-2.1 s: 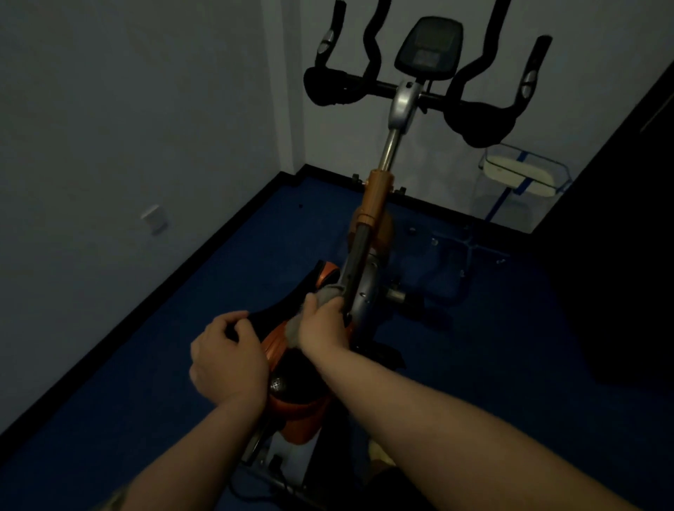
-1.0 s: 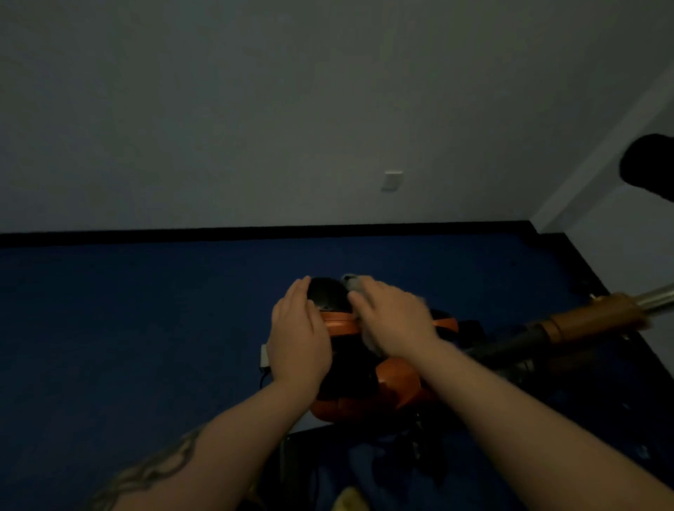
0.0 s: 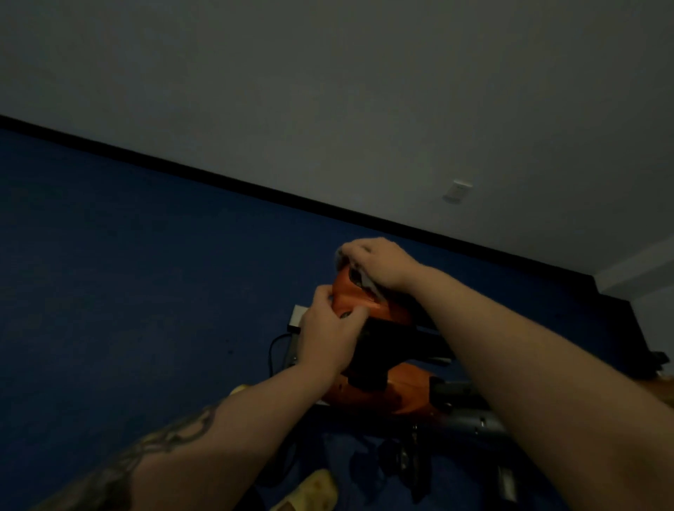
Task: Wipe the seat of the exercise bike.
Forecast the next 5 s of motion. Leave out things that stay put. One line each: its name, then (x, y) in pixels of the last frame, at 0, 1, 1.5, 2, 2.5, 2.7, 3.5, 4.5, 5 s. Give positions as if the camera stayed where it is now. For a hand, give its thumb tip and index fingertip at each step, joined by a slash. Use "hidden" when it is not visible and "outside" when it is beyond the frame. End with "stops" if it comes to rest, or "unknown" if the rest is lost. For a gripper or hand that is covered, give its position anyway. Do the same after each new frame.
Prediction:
grey cleaning cloth: (356, 271) (380, 268) (295, 277) (310, 298) (302, 293) (298, 291) (377, 308) (329, 310) (325, 304)
left hand: (364, 305)/(349, 298) (351, 296)/(349, 273) (282, 282)/(302, 277) (280, 279)/(298, 275) (291, 272)/(311, 273) (304, 259)/(324, 261) (368, 249)/(389, 261) (300, 271)/(315, 276) (303, 275)/(321, 279)
right hand: (343, 244)/(337, 262) (381, 264)/(378, 251) (279, 294)/(291, 276) (293, 306)/(311, 292) (312, 325)/(334, 320) (298, 298)/(308, 286) (332, 277)/(385, 256) (301, 301)/(312, 297) (302, 302)/(306, 289)

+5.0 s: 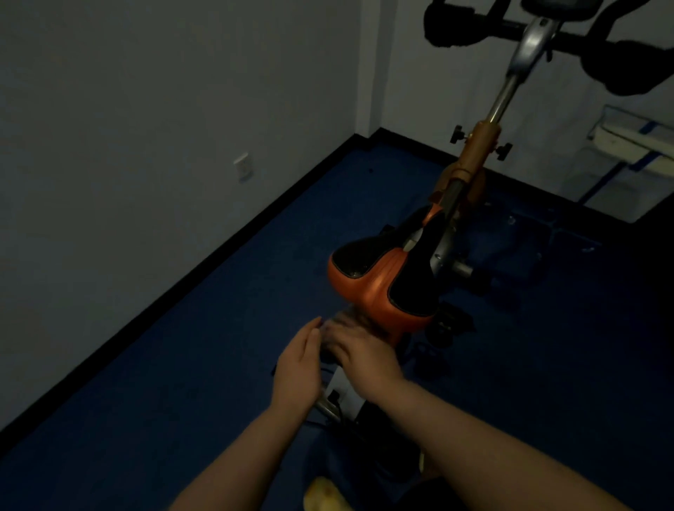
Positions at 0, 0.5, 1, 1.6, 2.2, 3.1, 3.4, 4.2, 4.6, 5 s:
grey cleaning cloth: (342, 321) (404, 267) (399, 272) (404, 267) (418, 237) (404, 253) (413, 250) (426, 208) (375, 236) (346, 248)
left hand: (313, 328)/(321, 314) (341, 256)/(354, 242) (346, 271)/(353, 251) (359, 246)/(362, 232) (368, 234)/(368, 229) (369, 236)/(368, 230) (368, 235)/(368, 229) (361, 239)/(359, 233) (346, 245)/(314, 254) (344, 272)/(328, 269)
right hand: (331, 344)/(316, 335) (399, 275)/(402, 245) (359, 296)/(355, 271) (375, 285)/(385, 263) (410, 246)/(432, 216) (412, 246)/(416, 231) (409, 256)/(431, 230) (415, 218)/(439, 194) (384, 239)/(358, 232) (356, 250)/(325, 245)

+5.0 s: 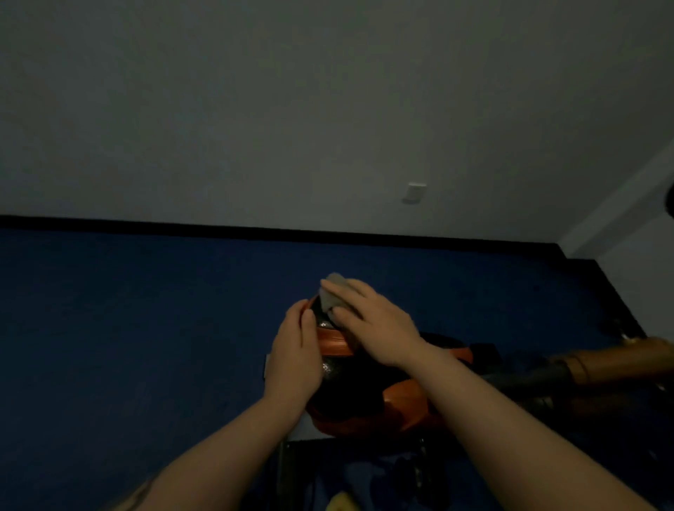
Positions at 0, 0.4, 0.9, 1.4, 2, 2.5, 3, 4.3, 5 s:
grey cleaning cloth: (334, 295) (322, 294) (320, 285) (289, 315) (366, 298) (398, 309) (446, 327) (342, 351) (377, 380)
left hand: (308, 307)/(312, 297) (340, 329)/(318, 301) (348, 377)/(348, 354) (348, 378)/(346, 357) (355, 338)/(337, 264) (364, 301)/(360, 317) (373, 302)/(361, 314) (353, 286)/(369, 299) (360, 293)/(372, 306)
right hand: (337, 303)/(324, 278) (328, 309)/(309, 290) (317, 277)/(314, 292) (283, 323)/(286, 324) (365, 299)/(368, 296) (375, 316)/(373, 319) (445, 315)/(456, 313) (294, 338)/(351, 326) (359, 363)/(400, 386)

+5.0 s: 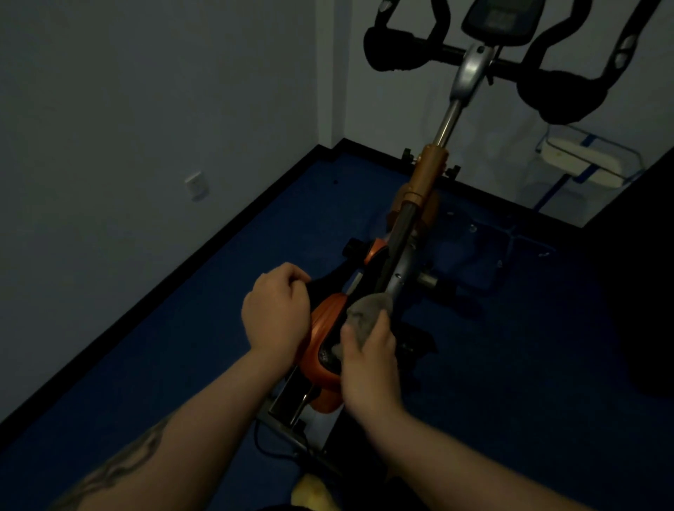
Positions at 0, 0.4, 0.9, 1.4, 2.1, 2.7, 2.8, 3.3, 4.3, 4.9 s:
grey cleaning cloth: (366, 315) (367, 280) (328, 271) (312, 272) (252, 335) (254, 322) (273, 298) (323, 264) (377, 243) (344, 298)
left hand: (291, 279)/(308, 277) (289, 278)/(304, 278) (311, 313)/(285, 289) (352, 314)/(261, 319) (364, 334)/(317, 328) (368, 332)/(250, 341) (369, 338)/(248, 324) (278, 276)/(285, 295) (297, 278)/(306, 280) (291, 280)/(305, 275)
right hand: (348, 318)/(378, 302) (351, 283)/(385, 272) (332, 272)/(314, 274) (320, 264)/(314, 266) (247, 334)/(248, 343) (260, 325)/(245, 327) (280, 299)/(265, 296) (329, 253)/(327, 264) (360, 250)/(392, 227) (327, 314)/(343, 286)

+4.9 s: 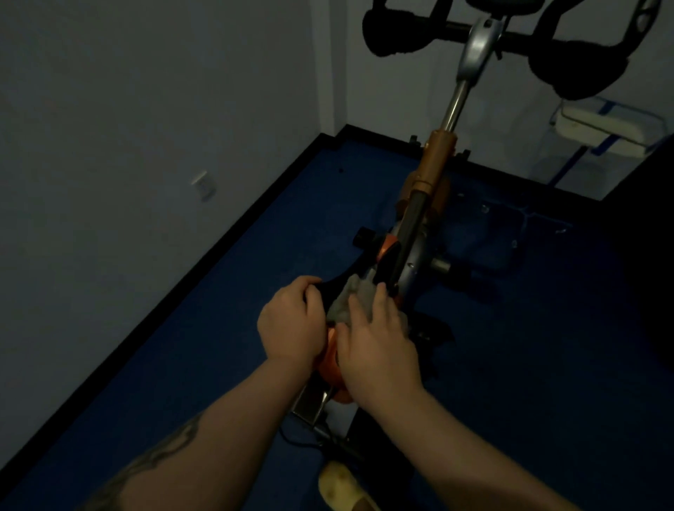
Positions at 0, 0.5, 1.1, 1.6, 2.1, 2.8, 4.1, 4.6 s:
grey cleaning cloth: (359, 300) (358, 280) (361, 338) (394, 317) (371, 303) (380, 239) (356, 251) (332, 273)
left hand: (305, 285)/(318, 278) (305, 277)/(320, 285) (317, 290)/(330, 278) (319, 296)/(329, 276) (318, 297)/(333, 277) (302, 302)/(299, 286) (301, 308)/(310, 292) (292, 308)/(272, 296)
right hand: (343, 317)/(356, 287) (340, 296)/(344, 263) (316, 366)/(327, 327) (397, 313)/(384, 317) (342, 315)/(379, 294) (368, 250)/(371, 235) (354, 251)/(350, 243) (335, 261)/(332, 274)

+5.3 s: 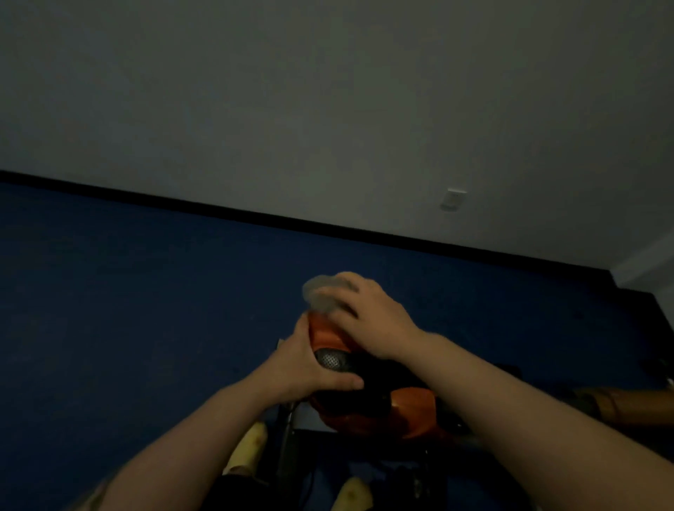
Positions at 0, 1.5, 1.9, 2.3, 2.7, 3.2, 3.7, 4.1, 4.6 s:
grey cleaning cloth: (324, 292) (374, 287) (359, 283) (434, 336) (451, 338) (465, 348) (417, 345) (387, 356) (414, 372)
left hand: (365, 386)/(333, 312) (357, 390)/(343, 332) (354, 386)/(340, 334) (371, 343)/(348, 274) (376, 316)/(379, 295) (366, 313)/(379, 295) (349, 304)/(379, 297) (340, 310)/(374, 294) (357, 305)/(377, 301)
right hand: (324, 309)/(311, 290) (386, 294)/(382, 281) (362, 283)/(359, 283) (447, 329)/(448, 337) (459, 338)/(450, 338) (428, 344)/(480, 346) (394, 335)/(437, 345) (359, 355)/(408, 358) (388, 356)/(430, 385)

